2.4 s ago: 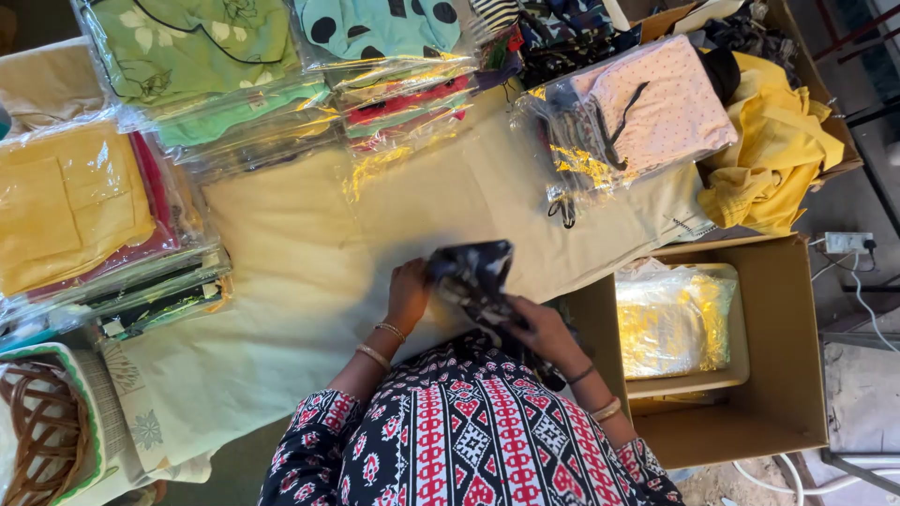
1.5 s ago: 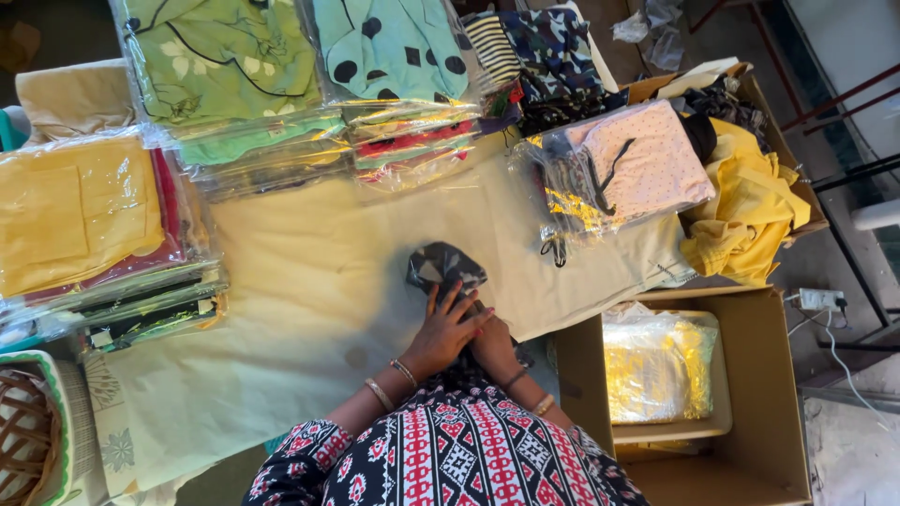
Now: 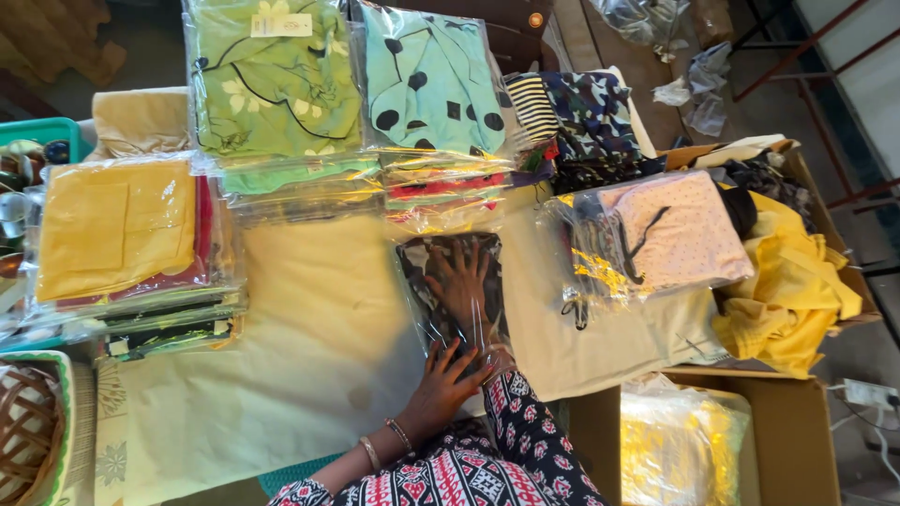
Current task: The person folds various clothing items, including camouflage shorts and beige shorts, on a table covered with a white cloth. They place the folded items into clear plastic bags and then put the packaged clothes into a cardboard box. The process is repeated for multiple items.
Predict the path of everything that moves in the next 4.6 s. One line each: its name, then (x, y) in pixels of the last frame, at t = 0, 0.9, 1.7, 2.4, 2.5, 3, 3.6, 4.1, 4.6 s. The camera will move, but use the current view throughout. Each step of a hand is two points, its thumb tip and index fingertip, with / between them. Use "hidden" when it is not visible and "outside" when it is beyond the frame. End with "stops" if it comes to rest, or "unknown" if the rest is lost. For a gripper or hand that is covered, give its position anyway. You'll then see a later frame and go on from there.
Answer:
grey camouflage shorts: (453, 288) (453, 280) (449, 288) (447, 286) (447, 286) (449, 285) (452, 295) (450, 313) (451, 317)
clear plastic bag: (450, 281) (450, 277) (447, 283) (445, 283) (445, 283) (447, 284) (452, 297) (449, 317) (450, 322)
left hand: (476, 392)/(489, 368) (441, 371)/(456, 347) (455, 357)/(456, 349) (452, 370)/(456, 357) (451, 371)/(455, 358) (443, 367)/(439, 360) (425, 342)/(421, 324) (422, 365)/(408, 320) (424, 373)/(410, 326)
right hand: (426, 278)/(435, 245) (511, 367)/(532, 355) (488, 373)/(486, 371) (470, 321)/(461, 315) (469, 335)/(467, 322) (526, 332)/(533, 327) (501, 338)/(506, 319) (486, 356)/(495, 325) (490, 361)/(499, 327)

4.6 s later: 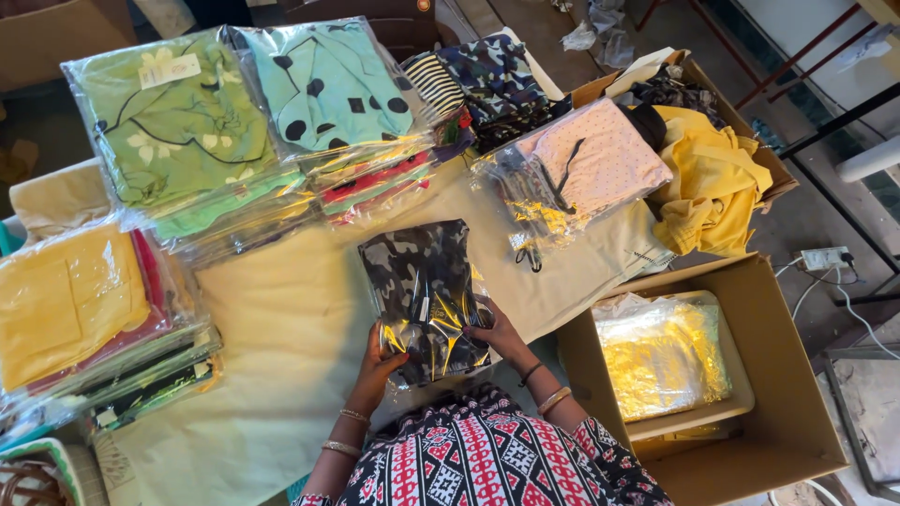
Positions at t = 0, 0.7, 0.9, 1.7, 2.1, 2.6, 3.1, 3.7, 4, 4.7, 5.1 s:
grey camouflage shorts: (423, 299) (533, 203) (602, 182) (599, 171) (614, 140) (623, 163) stops
clear plastic bag: (423, 305) (526, 216) (592, 191) (586, 179) (602, 149) (612, 167) stops
clear plastic bag: hidden hidden hidden hidden hidden hidden hidden (654, 382) (668, 389) (740, 323) (533, 250)
left hand: (405, 357)/(382, 316) (469, 242)/(479, 194) (536, 189)/(558, 147) (516, 143)/(530, 138) (572, 185)/(583, 148) (548, 277)/(562, 258) (526, 332)/(540, 305) (513, 342)/(523, 315) (511, 349)/(521, 321) (519, 316)/(525, 311) (494, 296)/(482, 262)
right hand: (465, 330)/(468, 297) (544, 270)/(567, 247) (596, 236)/(620, 224) (572, 231)/(576, 228) (569, 250)/(570, 245) (593, 405)/(590, 400) (623, 420)/(624, 420) (614, 399)/(625, 427) (647, 409)/(645, 409) (761, 395)/(745, 389) (595, 293)/(592, 296)

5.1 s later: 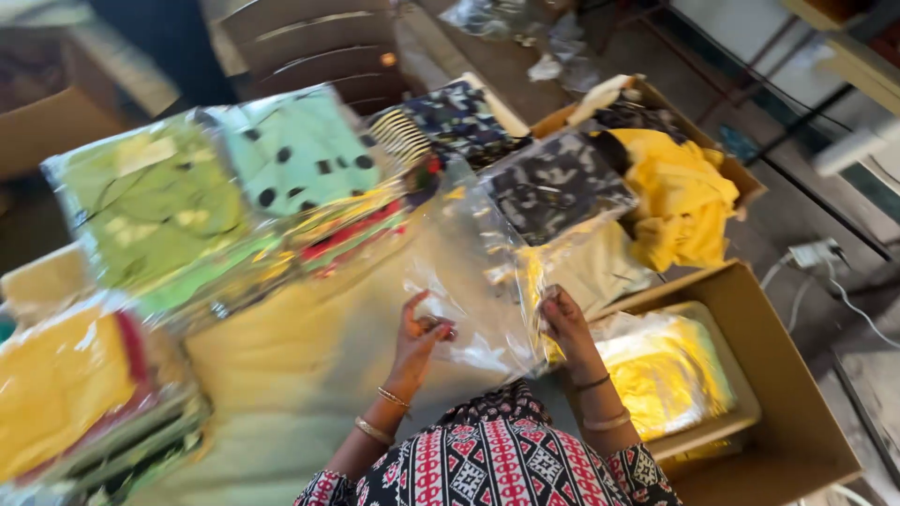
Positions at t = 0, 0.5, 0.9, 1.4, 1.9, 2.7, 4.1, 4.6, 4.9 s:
clear plastic bag: (474, 274) (398, 316) (390, 310) (367, 296) stops
olive camouflage shorts: (457, 121) (457, 121) (457, 121) (457, 121) (457, 121) (445, 137) (444, 130) (437, 121) (442, 126)
left hand: (447, 327)/(431, 295) (351, 339)/(331, 325) (338, 338)/(327, 327) (357, 356)/(342, 341) (419, 339)/(407, 306) (408, 350)/(405, 329) unknown
right hand: (547, 303)/(546, 305) (463, 284)/(458, 270) (456, 272)/(453, 283) (459, 292)/(463, 304) (477, 318)/(474, 303) (473, 123)/(489, 113) (459, 121)/(439, 111) (460, 111)/(436, 89) (417, 149)/(438, 138)

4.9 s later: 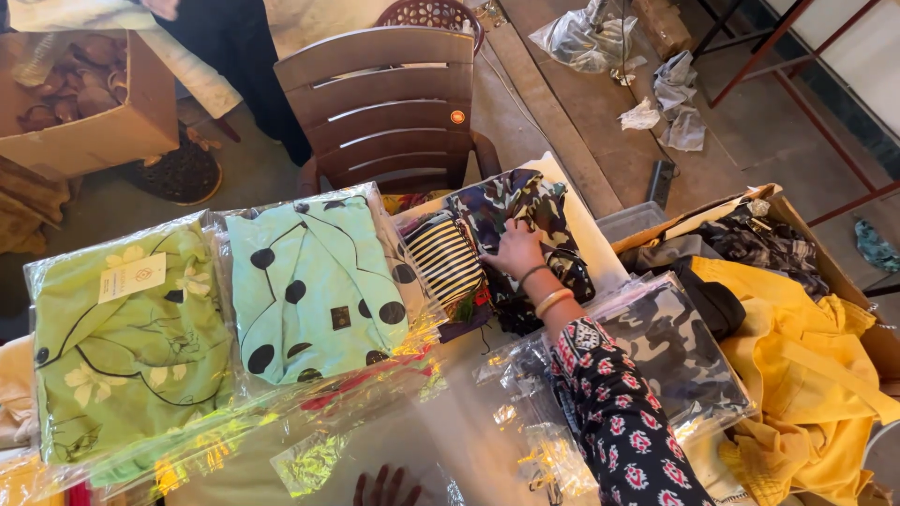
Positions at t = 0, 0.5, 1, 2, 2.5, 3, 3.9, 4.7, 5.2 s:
olive camouflage shorts: (517, 229) (516, 231) (514, 229) (517, 231) (520, 230) (516, 236) (456, 409) (393, 488) (397, 480)
left hand: (418, 499)/(419, 475) (420, 502)/(419, 477) (420, 503)/(419, 477) outside/(421, 475) outside/(421, 472) outside/(421, 470) (417, 481)/(413, 445) outside/(358, 487) (392, 484)/(406, 449)
right hand: (481, 257)/(509, 245) (515, 244)/(518, 231) (490, 266)/(500, 247) (542, 240)/(544, 204) (487, 261)/(512, 239) (531, 230)/(542, 222) (492, 376)/(479, 343) (445, 484)/(447, 431) (409, 494)/(418, 446)

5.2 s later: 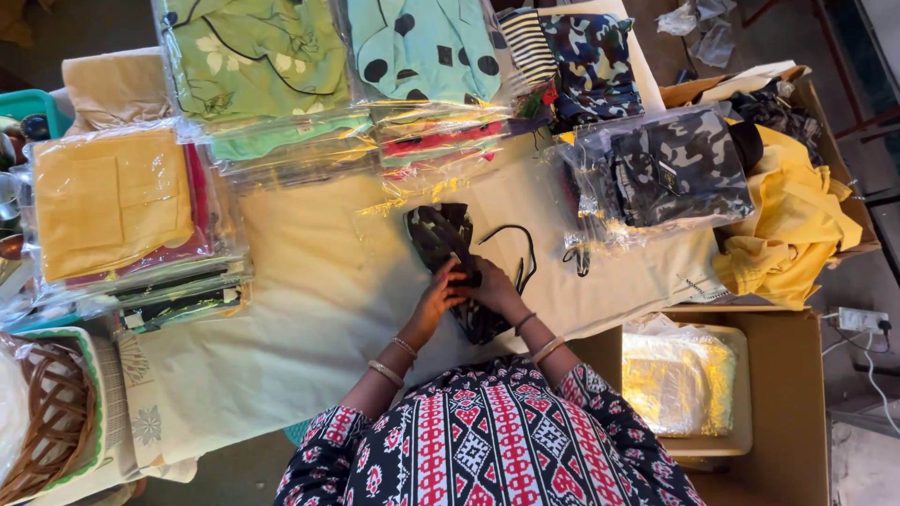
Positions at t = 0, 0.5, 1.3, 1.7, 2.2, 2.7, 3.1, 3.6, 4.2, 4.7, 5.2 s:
clear plastic bag: (429, 256) (429, 256) (432, 254) (435, 251) (451, 254) (444, 252) (433, 249) (438, 254) (436, 260) (440, 262) (430, 254)
olive camouflage shorts: (457, 270) (530, 269) (537, 310) (499, 315) (497, 299) (449, 263) (441, 255) (442, 261) (440, 265) (445, 267) (433, 259)
left hand: (446, 277)/(453, 259) (468, 343)/(462, 306) (456, 303)/(451, 301) (457, 286)/(456, 281) (478, 306)/(482, 294) (487, 339)/(500, 324) (481, 346)/(495, 331) (476, 350)/(493, 332) (473, 358)/(488, 340) (470, 362)/(481, 346) (468, 353)/(464, 345)
right hand: (457, 289)/(468, 255) (539, 286)/(543, 264) (555, 338)/(561, 316) (538, 366)/(532, 336) (523, 354)/(519, 321) (473, 312)/(470, 285) (444, 292)/(453, 255) (413, 286)/(410, 257) (423, 272)/(440, 231) (448, 341)/(436, 305) (463, 356)/(452, 327)

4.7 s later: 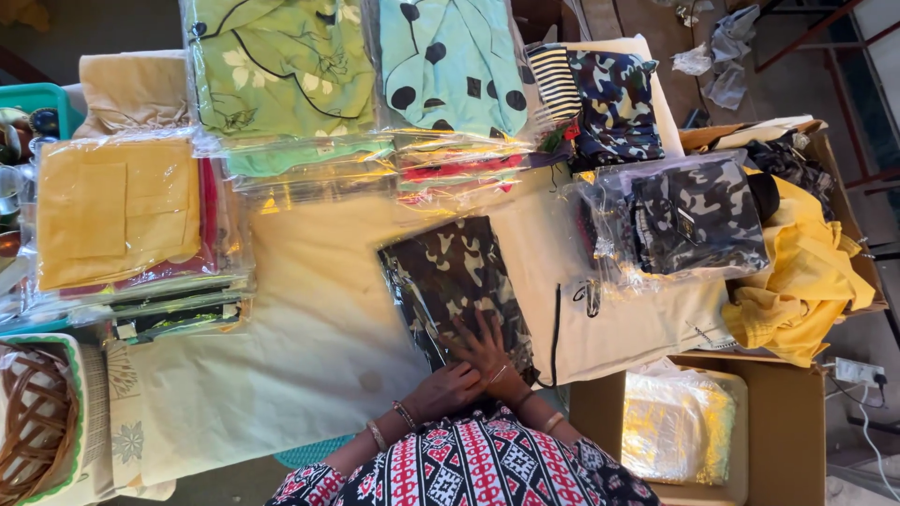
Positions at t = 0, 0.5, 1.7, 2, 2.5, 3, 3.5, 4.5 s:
left hand: (472, 395)/(484, 379) (470, 385)/(466, 376) (487, 359)/(489, 346) (487, 368)/(494, 352) (484, 370)/(493, 352) (484, 371)/(496, 353) (486, 374)/(497, 355) (483, 379)/(494, 358)
right hand: (450, 371)/(441, 334) (464, 386)/(454, 355) (491, 369)/(490, 354) (479, 366)/(477, 343) (501, 379)/(530, 354) (489, 373)/(490, 351) (471, 376)/(467, 361) (466, 387)/(459, 365)

